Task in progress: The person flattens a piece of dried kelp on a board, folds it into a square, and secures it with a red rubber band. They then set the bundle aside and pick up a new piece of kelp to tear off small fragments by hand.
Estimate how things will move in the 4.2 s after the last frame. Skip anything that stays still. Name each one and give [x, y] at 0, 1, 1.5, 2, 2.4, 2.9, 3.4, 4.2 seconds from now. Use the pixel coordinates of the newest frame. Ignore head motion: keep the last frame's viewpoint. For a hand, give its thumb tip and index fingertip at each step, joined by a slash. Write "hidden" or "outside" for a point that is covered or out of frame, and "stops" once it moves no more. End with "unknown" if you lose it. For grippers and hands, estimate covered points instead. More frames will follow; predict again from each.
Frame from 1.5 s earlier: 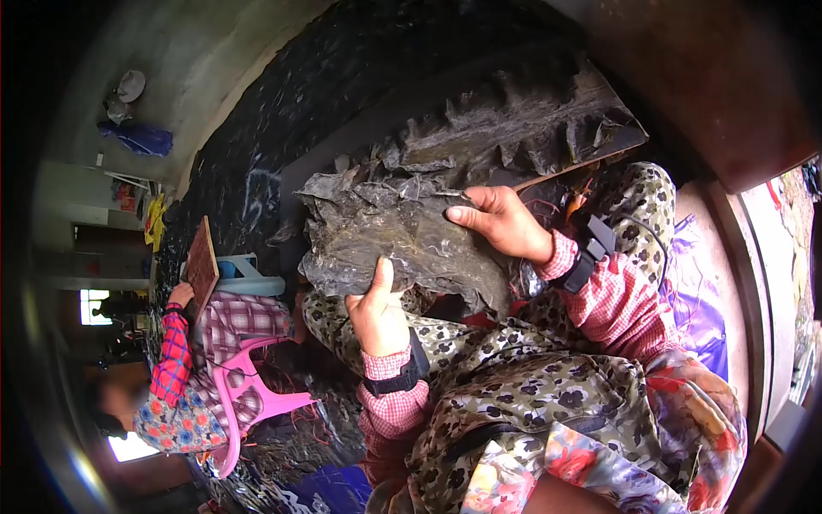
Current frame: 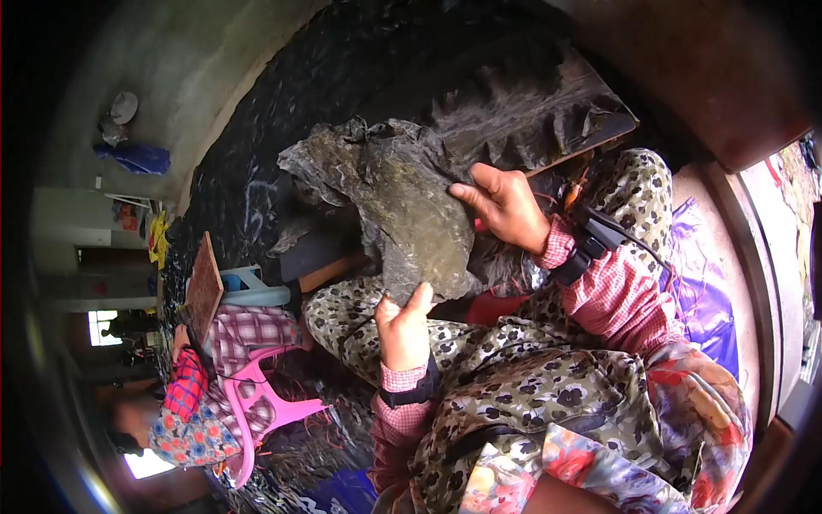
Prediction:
crinkled sheet of dried kelp: [401, 206] [393, 228] [392, 230] [402, 224] [375, 208] [383, 208] [396, 171] [402, 216]
left hand: [419, 285]/[413, 266] [377, 278]/[374, 256] [374, 291]/[367, 275] [429, 304]/[425, 285] [416, 255]/[424, 251] [390, 263]/[408, 263] [437, 266]/[439, 274] [378, 259]/[394, 249]
right hand: [454, 192]/[476, 198] [455, 270]/[451, 264] [451, 238]/[460, 232] [458, 197]/[463, 200] [468, 215]/[452, 217] [470, 194]/[473, 200] [492, 158]/[490, 168] [457, 221]/[461, 246]

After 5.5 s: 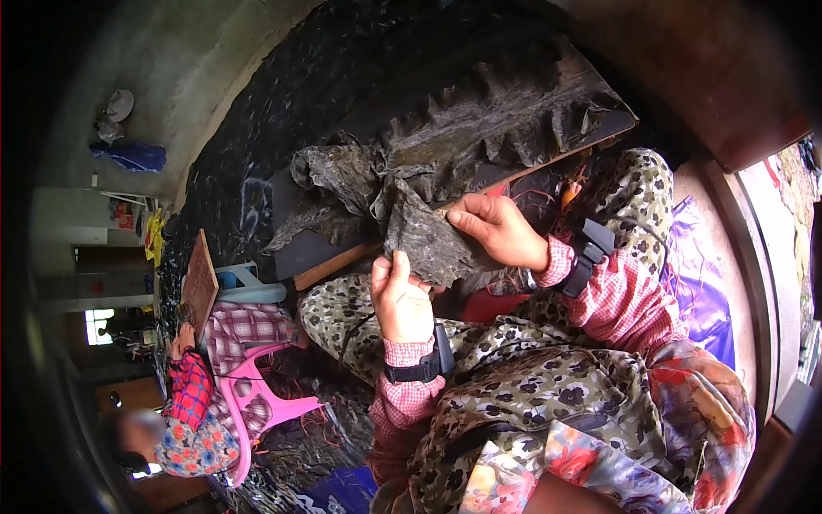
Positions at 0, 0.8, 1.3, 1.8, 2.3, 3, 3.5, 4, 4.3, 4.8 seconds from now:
crinkled sheet of dried kelp: [405, 216] [403, 217] [407, 214] [388, 211] [391, 215] [393, 207] [385, 210] [388, 201] [385, 199] [385, 210]
left hand: [396, 248]/[406, 256] [417, 257]/[427, 252] [450, 263]/[457, 266] [416, 249]/[418, 252] [442, 256]/[445, 259] [460, 258]/[460, 265] [409, 249]/[415, 257] [448, 258]/[449, 267] [433, 252]/[436, 260] [415, 250]/[423, 253]
right hand: [451, 219]/[454, 225] [448, 231]/[448, 245] [454, 205]/[458, 214] [446, 233]/[455, 243] [446, 222]/[449, 228] [451, 207]/[458, 209] [447, 232]/[451, 242] [449, 227]/[459, 223] [449, 226]/[458, 231] [448, 237]/[454, 245]

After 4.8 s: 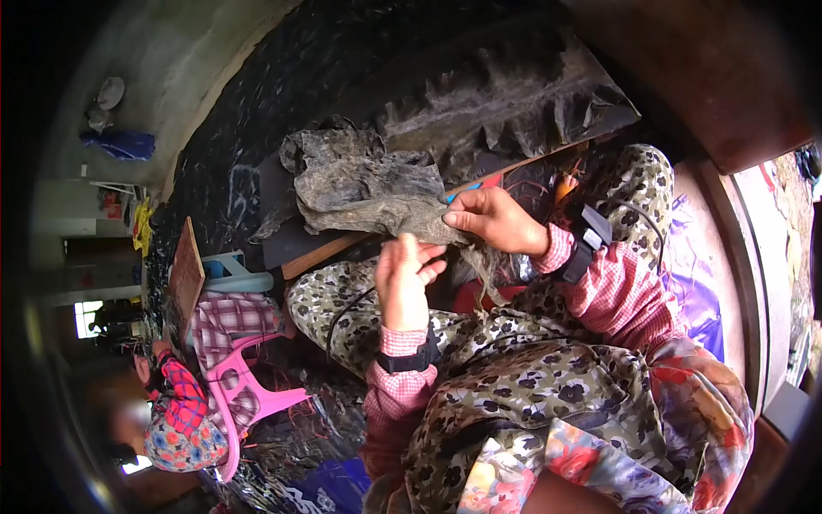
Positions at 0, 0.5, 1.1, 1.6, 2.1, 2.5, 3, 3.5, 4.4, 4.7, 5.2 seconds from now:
crinkled sheet of dried kelp: [380, 195] [382, 195] [377, 210] [418, 212] [409, 214] [391, 227] [379, 205] [403, 199] [409, 221] [419, 224] [415, 223]
left hand: [412, 238]/[419, 241] [445, 256]/[443, 253] [366, 252]/[395, 238] [472, 276]/[473, 269] [482, 279]/[482, 271] [420, 267]/[434, 255] [405, 252]/[388, 233] [415, 257]/[400, 242] [387, 229]/[389, 222] [422, 257]/[415, 253] [380, 226]/[389, 219]
right hand: [446, 225]/[451, 233] [445, 222]/[454, 222] [474, 251]/[471, 251] [468, 203]/[477, 217] [479, 217]/[484, 232] [490, 220]/[497, 235] [492, 237]/[481, 229] [477, 213]/[485, 228] [470, 240]/[463, 240] [449, 224]/[451, 226] [461, 230]/[473, 231]

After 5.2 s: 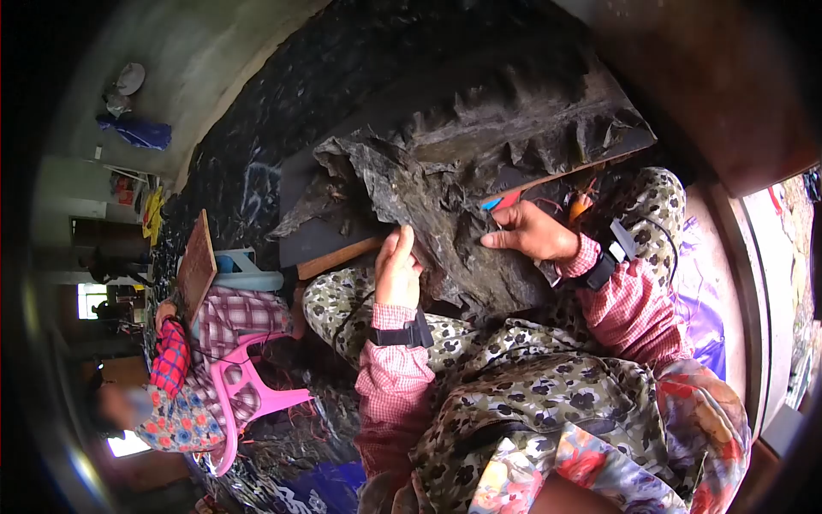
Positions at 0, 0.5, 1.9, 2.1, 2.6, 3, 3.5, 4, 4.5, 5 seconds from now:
crinkled sheet of dried kelp: [439, 231] [440, 226] [413, 224] [449, 237] [467, 262] [343, 274] [456, 149] [430, 85] [379, 156] [392, 153]
left hand: [405, 232]/[413, 226] [418, 265]/[413, 270] [383, 211]/[390, 198] [459, 253]/[451, 234] [447, 265]/[447, 261] [245, 279]/[252, 243] [228, 204]/[231, 178] [321, 178]/[304, 156] [298, 206]/[296, 204] [293, 207]/[272, 197]
right hand: [484, 240]/[494, 243] [476, 209]/[483, 217] [468, 237]/[474, 232] [470, 217]/[465, 222] [474, 238]/[467, 238] [480, 308]/[459, 280] [587, 151]/[593, 163] [569, 2]/outside [457, 83]/[481, 72] [432, 132]/[425, 112]

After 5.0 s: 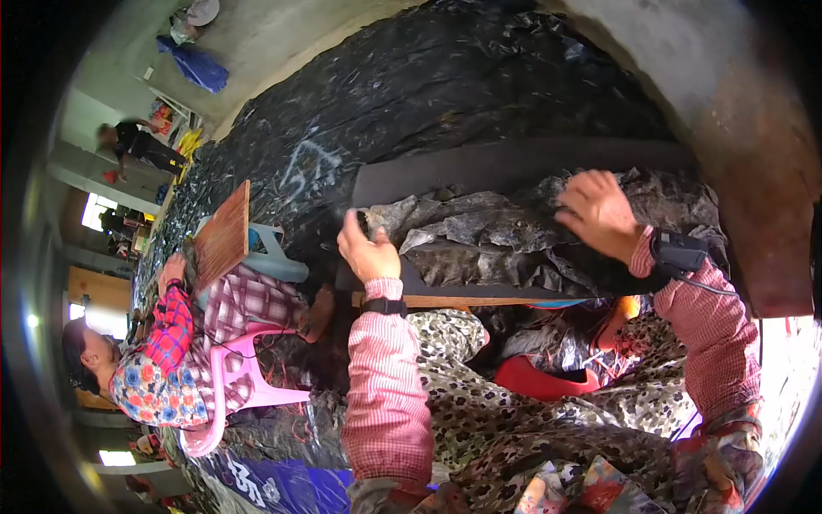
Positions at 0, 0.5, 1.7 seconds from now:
crinkled sheet of dried kelp: [520, 224] [534, 226] [543, 224]
left hand: [383, 230]/[363, 212] [430, 257]/[433, 238] [449, 236]/[430, 232]
right hand: [565, 220]/[564, 197] [573, 252]/[562, 242] [517, 267]/[503, 257]

